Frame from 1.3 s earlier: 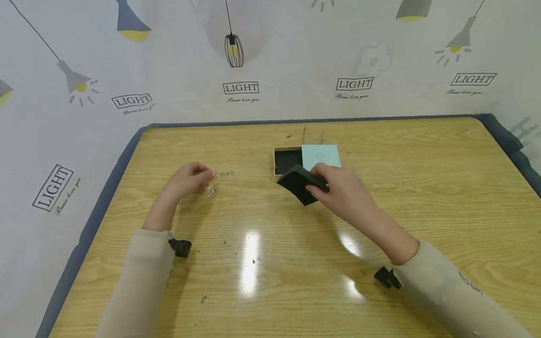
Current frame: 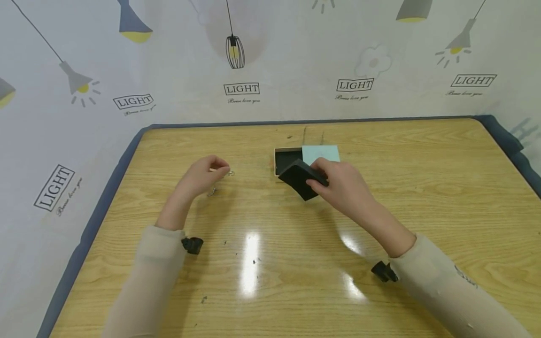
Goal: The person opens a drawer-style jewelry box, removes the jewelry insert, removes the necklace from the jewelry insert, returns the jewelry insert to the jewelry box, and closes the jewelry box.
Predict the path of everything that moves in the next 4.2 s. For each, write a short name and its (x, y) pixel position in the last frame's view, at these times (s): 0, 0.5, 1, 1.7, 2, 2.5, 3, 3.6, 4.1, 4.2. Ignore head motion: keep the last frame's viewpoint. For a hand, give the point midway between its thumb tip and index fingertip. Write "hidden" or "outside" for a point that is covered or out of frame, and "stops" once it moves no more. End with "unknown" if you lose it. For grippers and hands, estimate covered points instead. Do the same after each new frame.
black foam jewelry insert: (302, 178) (300, 173) (300, 165) (293, 152) stops
left hand: (232, 167) (245, 166) (255, 165) (261, 165) unknown
right hand: (308, 178) (307, 173) (306, 165) (301, 150) (298, 143) (294, 142) (292, 142) (294, 144) (302, 148) (302, 150)

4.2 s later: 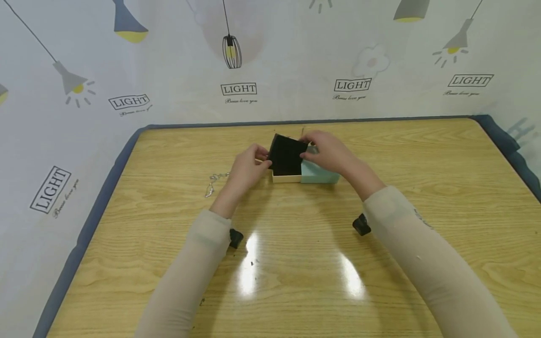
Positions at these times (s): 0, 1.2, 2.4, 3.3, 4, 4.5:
right hand: (300, 150) (305, 162) stops

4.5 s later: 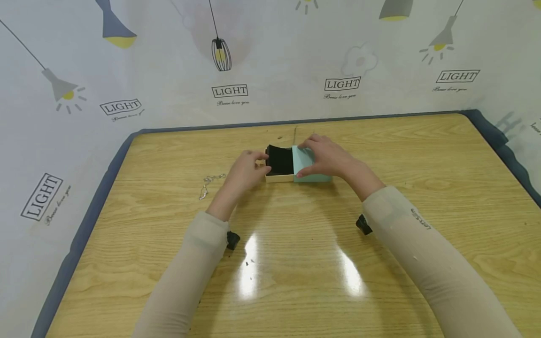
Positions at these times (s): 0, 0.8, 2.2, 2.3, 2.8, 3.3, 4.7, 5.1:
left hand: (271, 162) (270, 163) (273, 173) (274, 174) (276, 175) (277, 176) (278, 165) (273, 162)

